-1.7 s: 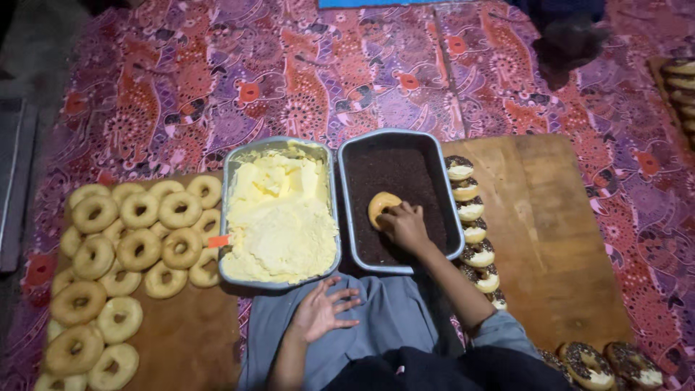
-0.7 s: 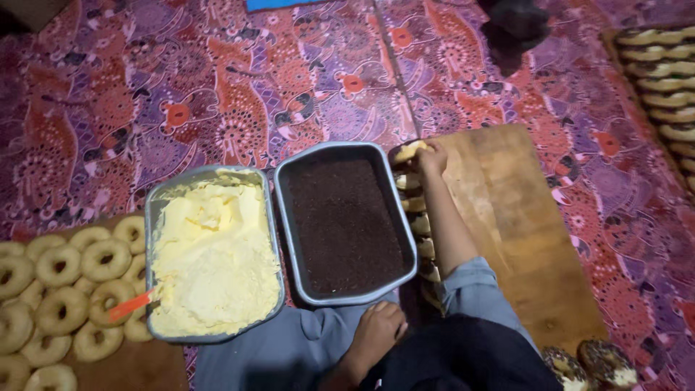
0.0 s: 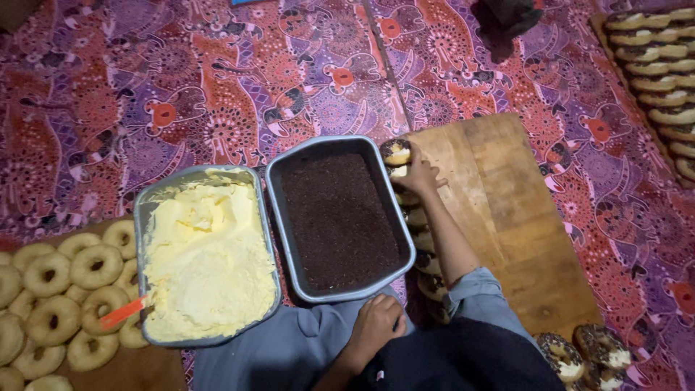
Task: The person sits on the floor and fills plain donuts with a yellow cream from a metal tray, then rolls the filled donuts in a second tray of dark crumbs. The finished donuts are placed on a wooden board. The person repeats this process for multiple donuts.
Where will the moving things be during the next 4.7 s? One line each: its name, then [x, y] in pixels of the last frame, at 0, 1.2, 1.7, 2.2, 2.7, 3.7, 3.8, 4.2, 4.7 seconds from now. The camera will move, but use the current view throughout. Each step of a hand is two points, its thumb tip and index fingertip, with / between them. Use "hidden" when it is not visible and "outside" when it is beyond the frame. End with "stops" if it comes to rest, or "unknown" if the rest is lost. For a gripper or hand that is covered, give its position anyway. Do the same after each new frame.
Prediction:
golden ring donut: outside outside outside outside outside outside outside [272, 379] [177, 352]
golden ring donut: outside outside outside outside outside outside outside outside [215, 383]
left hand: [404, 318]/[398, 315] [391, 312]/[385, 299] [289, 343]/[268, 321] outside outside outside outside outside/[218, 383] outside/[202, 371]
right hand: [390, 180]/[415, 143] [334, 290]/[335, 270] [368, 369]/[367, 359] [364, 378]/[364, 366] [358, 379]/[360, 362] [316, 364]/[319, 340] [302, 374]/[299, 338] [300, 361]/[292, 332] [202, 342]/[192, 326]

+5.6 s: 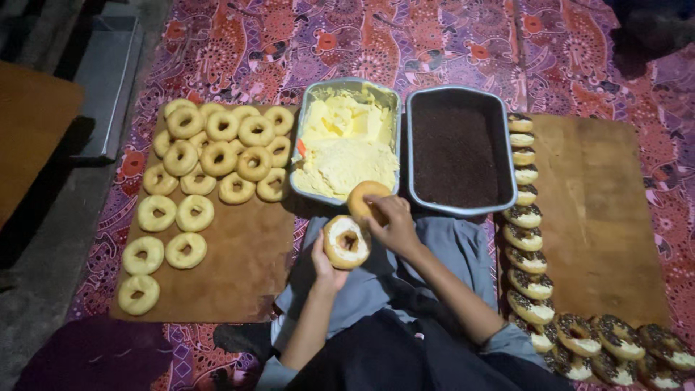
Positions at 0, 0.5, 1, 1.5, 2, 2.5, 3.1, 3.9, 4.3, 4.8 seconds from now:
golden ring donut: [369, 202] [387, 243] [426, 223] [405, 234] [457, 173] [484, 194] [582, 309] [589, 321] stops
golden ring donut: [346, 241] [364, 245] [382, 245] [380, 240] [387, 247] [390, 238] [401, 234] [444, 240] [463, 177] [558, 254]
left hand: [318, 231]/[341, 221] [346, 231]/[368, 225] [352, 231]/[373, 224] [360, 227]/[385, 224] [361, 233]/[381, 234] [361, 226]/[390, 227] [368, 216]/[392, 219] [394, 233]/[412, 240] [383, 227]/[400, 230] [359, 237]/[372, 235]
right hand: [367, 221]/[366, 200] [390, 274]/[393, 252] [413, 249]/[422, 224] [400, 273]/[398, 239] [455, 176]/[463, 164] [502, 196]/[493, 187] [602, 322]/[607, 314] [449, 232]/[438, 229] [451, 196]/[453, 180] [575, 268]/[562, 253]

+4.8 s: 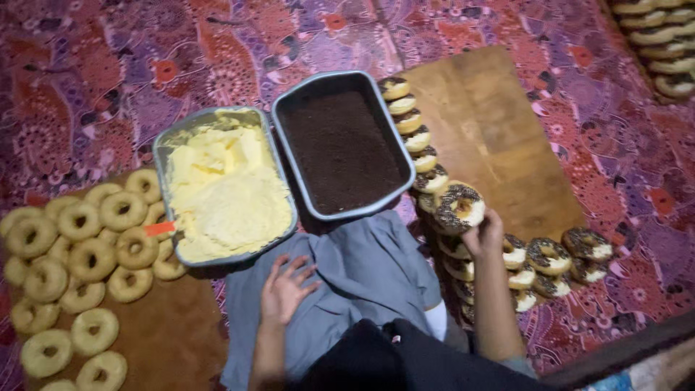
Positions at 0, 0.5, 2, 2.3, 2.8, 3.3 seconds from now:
golden ring donut: [459, 207] [496, 225] hidden hidden [499, 225] [499, 225]
pale plain donut: outside outside outside outside [134, 380] [255, 295]
pale plain donut: outside outside outside outside outside [290, 303]
left hand: [273, 268]/[287, 259] [188, 346]/[198, 340] outside [154, 369]/outside [185, 359]/[146, 387] [295, 290]/[246, 277]
right hand: [484, 207]/[470, 197] [509, 231]/[517, 221] [475, 195]/[508, 171] [466, 192]/[490, 173] [461, 207]/[473, 193] [328, 299]/[317, 254]

